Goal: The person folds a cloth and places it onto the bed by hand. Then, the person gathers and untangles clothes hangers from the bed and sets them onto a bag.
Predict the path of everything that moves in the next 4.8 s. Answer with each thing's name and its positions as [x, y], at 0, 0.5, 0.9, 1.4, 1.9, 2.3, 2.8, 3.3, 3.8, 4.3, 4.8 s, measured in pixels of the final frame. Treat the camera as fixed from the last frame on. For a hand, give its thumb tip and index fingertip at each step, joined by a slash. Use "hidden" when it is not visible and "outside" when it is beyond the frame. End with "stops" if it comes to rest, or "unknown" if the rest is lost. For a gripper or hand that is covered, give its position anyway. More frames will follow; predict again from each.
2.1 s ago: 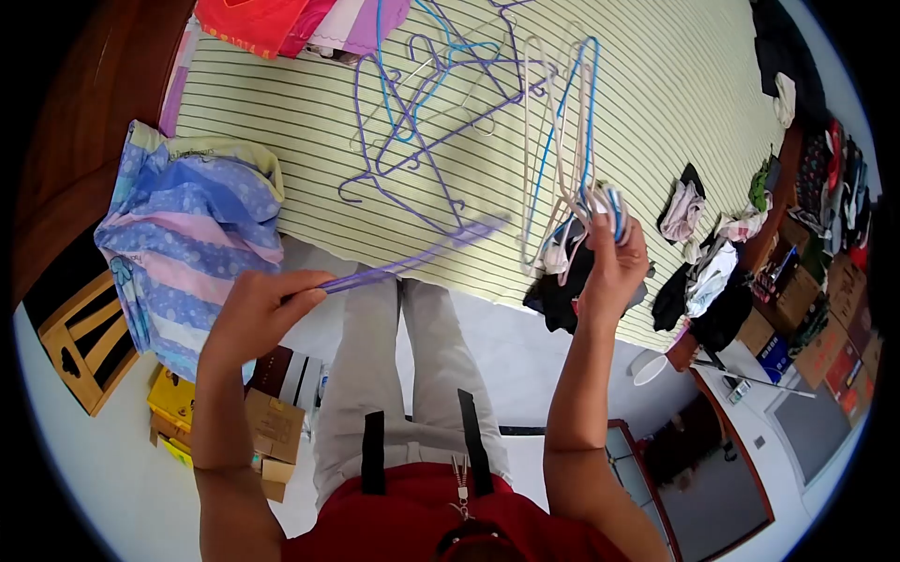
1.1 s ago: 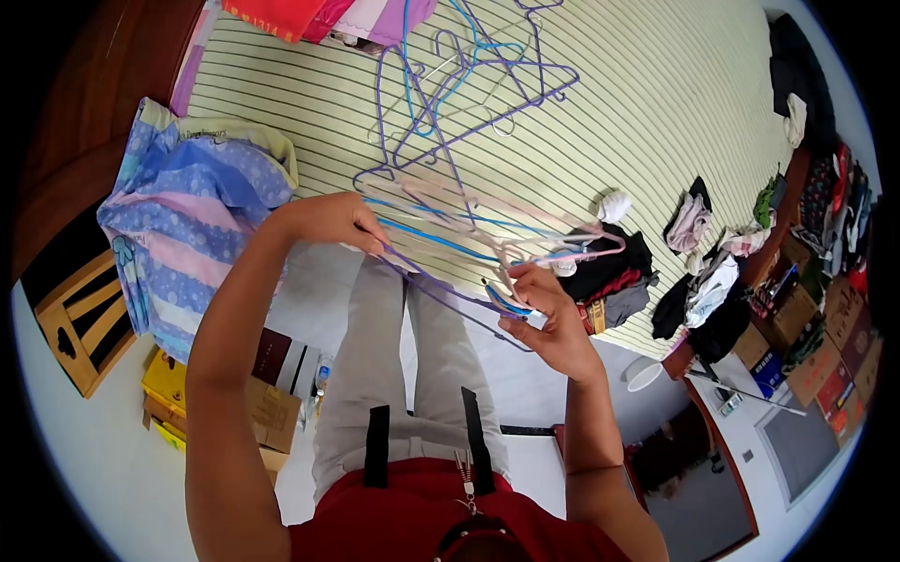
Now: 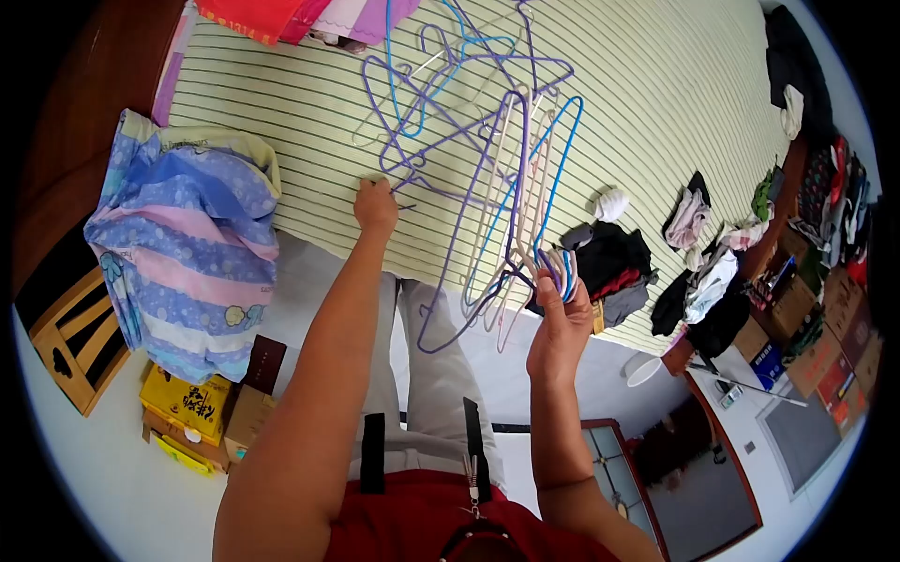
bunch of clothes hangers: [513, 218] [564, 227] [600, 211] [577, 218] [584, 218] [570, 212] [557, 208] [559, 208] [490, 209] [500, 214] [517, 237]
purple hanger: [475, 232] [530, 234] [566, 211] [542, 224] [553, 221] [537, 216] [527, 212] [526, 212] hidden hidden hidden
purple hanger: [418, 155] [405, 195] [354, 170] [419, 165] [408, 205] [372, 286] [354, 274] [418, 319] [451, 251] [497, 297] hidden
left hand: [389, 194]/[382, 185] [347, 211]/[345, 208] [263, 202]/[266, 190] [255, 203]/[267, 182] [246, 232]/[254, 204] [261, 223]/[274, 207] [310, 200]/[318, 192] [306, 231]/[315, 217] [534, 358]/[527, 346] [526, 316]/[533, 283] [412, 160]/[399, 155]
right hand: [548, 278]/[550, 268] [601, 280]/[601, 270] [630, 274]/[632, 265] [628, 266]/[624, 256] [633, 264]/[630, 255] [622, 258]/[618, 248] [610, 250]/[608, 247] [610, 252]/[608, 247] [529, 304]/[534, 294] [500, 324]/[497, 311] [539, 301]/[541, 292]

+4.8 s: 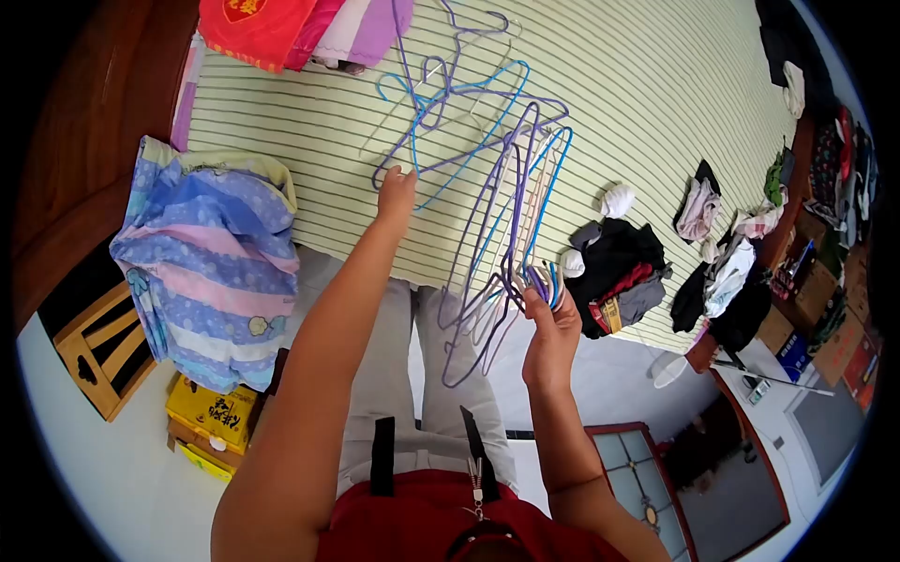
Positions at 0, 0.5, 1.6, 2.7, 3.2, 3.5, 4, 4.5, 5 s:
bunch of clothes hangers: [506, 232] [527, 243] [548, 250] [473, 239] [548, 232] [573, 251] [569, 233] [577, 199] [465, 244]
blue hanger: [457, 124] [457, 113] [457, 129] [474, 279] [511, 277] [539, 227] [540, 212] [527, 199] [415, 272]
purple hanger with small hooks: [467, 126] [467, 126] [467, 126] [467, 126] [467, 126] [501, 185] [472, 207] [453, 291] [437, 320]
left hand: [415, 170]/[404, 167] [422, 151]/[413, 152] [383, 176]/[390, 177] [412, 272]/[414, 269] [424, 179]/[424, 180] [452, 235]/[455, 215] [406, 236]/[409, 232] [387, 295]/[364, 288] [405, 316]/[373, 305]
right hand: [531, 292]/[533, 284] [564, 286]/[567, 270] [593, 282]/[592, 275] [521, 349]/[526, 326] [575, 309]/[583, 293] [606, 297]/[613, 282] [603, 283]/[612, 264] [576, 273]/[587, 260] [518, 298]/[515, 285]

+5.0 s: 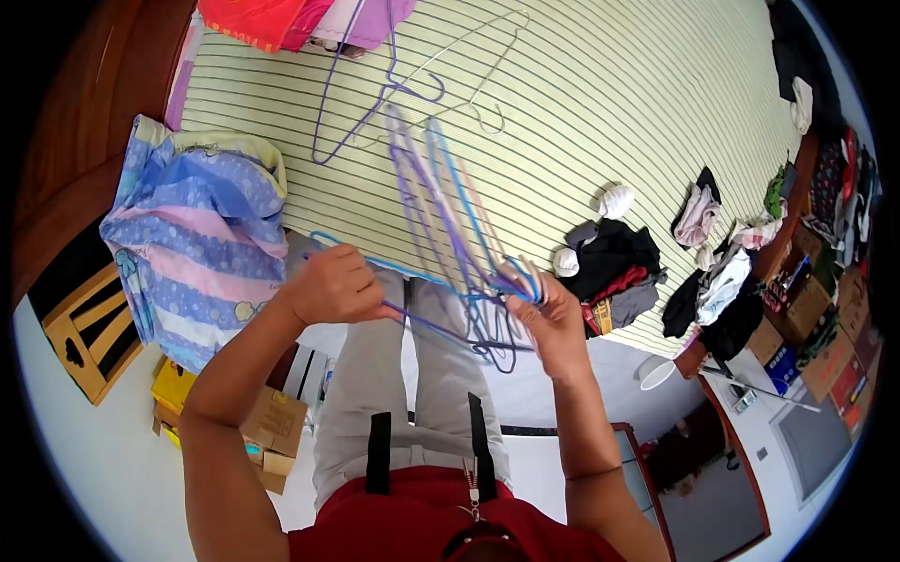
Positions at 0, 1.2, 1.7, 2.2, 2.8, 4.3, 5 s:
bunch of clothes hangers: [457, 239] [503, 242] [538, 249] [565, 252] [579, 243] [560, 359] hidden
purple hanger: [359, 77] [359, 77] [359, 77] [359, 96] [380, 180] hidden hidden
left hand: [391, 311]/[358, 299] [405, 162]/[404, 130] [416, 124]/[424, 118] [400, 131]/[405, 122] [421, 101]/[407, 102] [487, 394]/[502, 360] outside
right hand: [510, 299]/[508, 285] [532, 305]/[536, 286] [557, 307]/[567, 285] [571, 306]/[578, 288] [587, 293]/[592, 278] [537, 471]/[553, 432] unknown

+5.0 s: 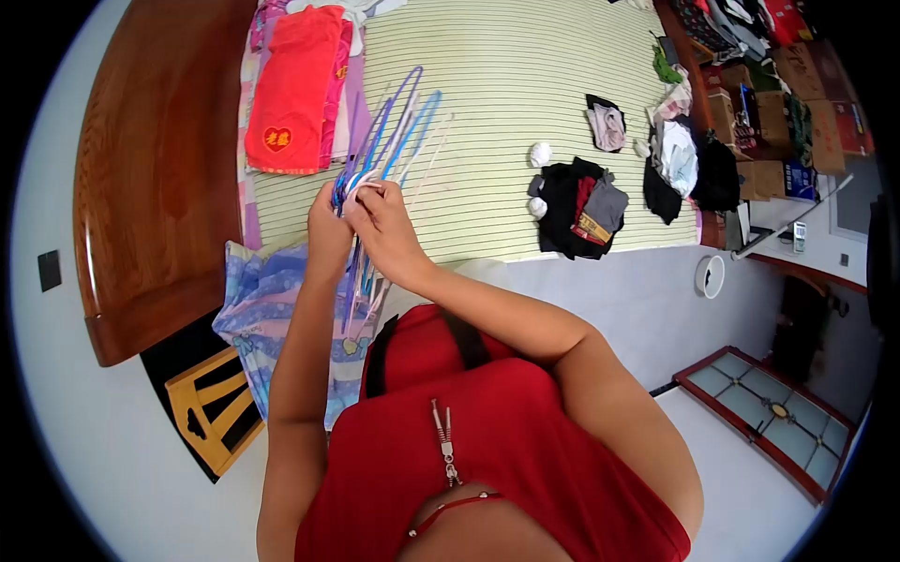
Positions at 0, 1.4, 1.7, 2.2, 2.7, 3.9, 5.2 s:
bunch of clothes hangers: [380, 176] [481, 383] [511, 399] [618, 391] [679, 318] [681, 250] [669, 225]
left hand: [364, 201]/[361, 183] [486, 446]/[472, 439] [541, 471]/[521, 461] [627, 485]/[597, 472] [720, 370]/[708, 358] [695, 272]/[688, 271] [688, 247]/[681, 249]
right hand: [348, 209]/[354, 199] [504, 391]/[485, 352] [506, 400]/[501, 383] [616, 403]/[588, 393] [662, 332]/[646, 327] [665, 189]/[661, 186] [641, 180]/[637, 180]

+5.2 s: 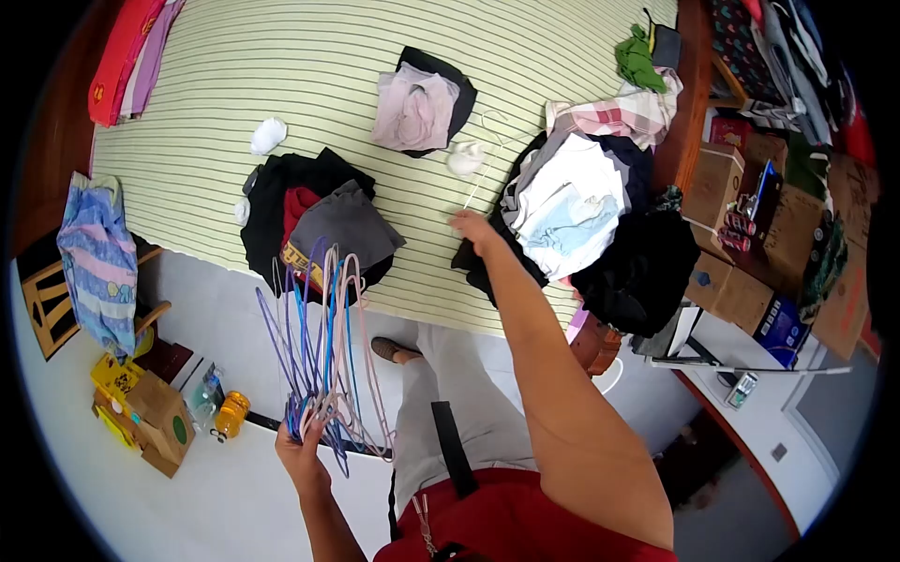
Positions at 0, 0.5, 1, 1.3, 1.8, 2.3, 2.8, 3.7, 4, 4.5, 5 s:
bunch of clothes hangers: [323, 351] [314, 437] [312, 525] outside outside outside outside [713, 518] [759, 464] [763, 452] [777, 427]
white wire hanger: [495, 157] [509, 287] hidden hidden hidden hidden hidden hidden hidden hidden hidden
left hand: [314, 420]/[307, 409] [297, 484]/[292, 470] [280, 528]/[280, 520] outside outside outside outside [715, 524]/[718, 520] [751, 489]/[755, 480] [759, 471]/[763, 463] [779, 445]/[783, 438]
right hand: [447, 219]/[450, 216] [464, 285]/[446, 294] [398, 535]/[388, 531] [401, 559]/[393, 553] outside [579, 560]/[569, 558] [570, 550]/[566, 545] [712, 484]/[740, 481] [749, 445]/[776, 442] [754, 440]/[777, 428] [796, 394]/[804, 381]

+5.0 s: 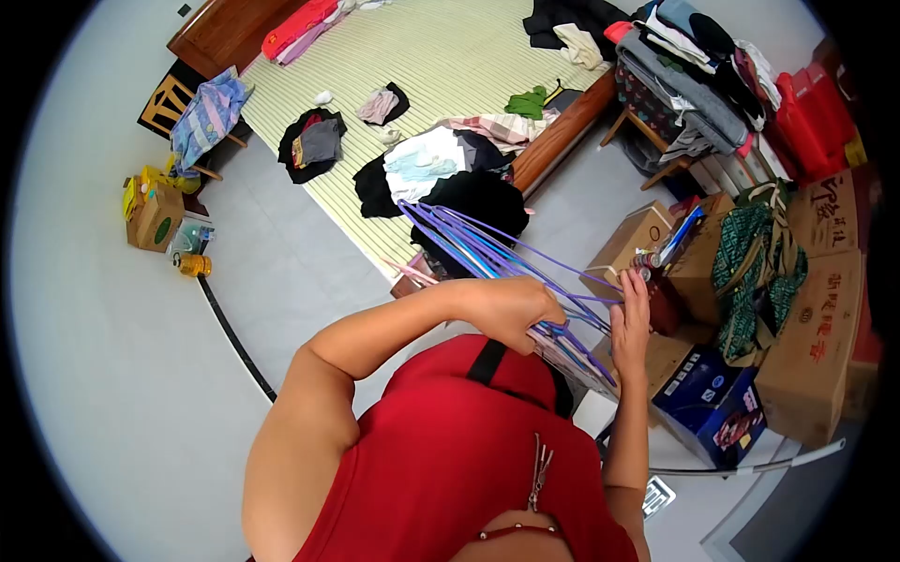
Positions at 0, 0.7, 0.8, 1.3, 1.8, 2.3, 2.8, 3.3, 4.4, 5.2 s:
bunch of clothes hangers: [506, 288] [615, 274] [620, 267] [652, 249] [763, 260] [781, 249] [782, 252] [825, 288] [815, 268] [804, 254]
left hand: [524, 345]/[533, 327] [607, 290]/[622, 273] [619, 278]/[633, 260] [676, 263]/[685, 251] [788, 295]/[793, 289] [803, 291]/[807, 289] [803, 300]/[807, 297] [840, 313]/[847, 317] [752, 271]/[748, 247] [747, 274]/[753, 259]
right hand: [610, 309]/[622, 280] [619, 347]/[629, 299] [622, 337]/[639, 295] [641, 319]/[651, 307] [721, 321]/[727, 323] [739, 314]/[749, 302] [739, 318]/[750, 302] [795, 319]/[806, 320] [809, 301]/[819, 303] [797, 290]/[808, 289]

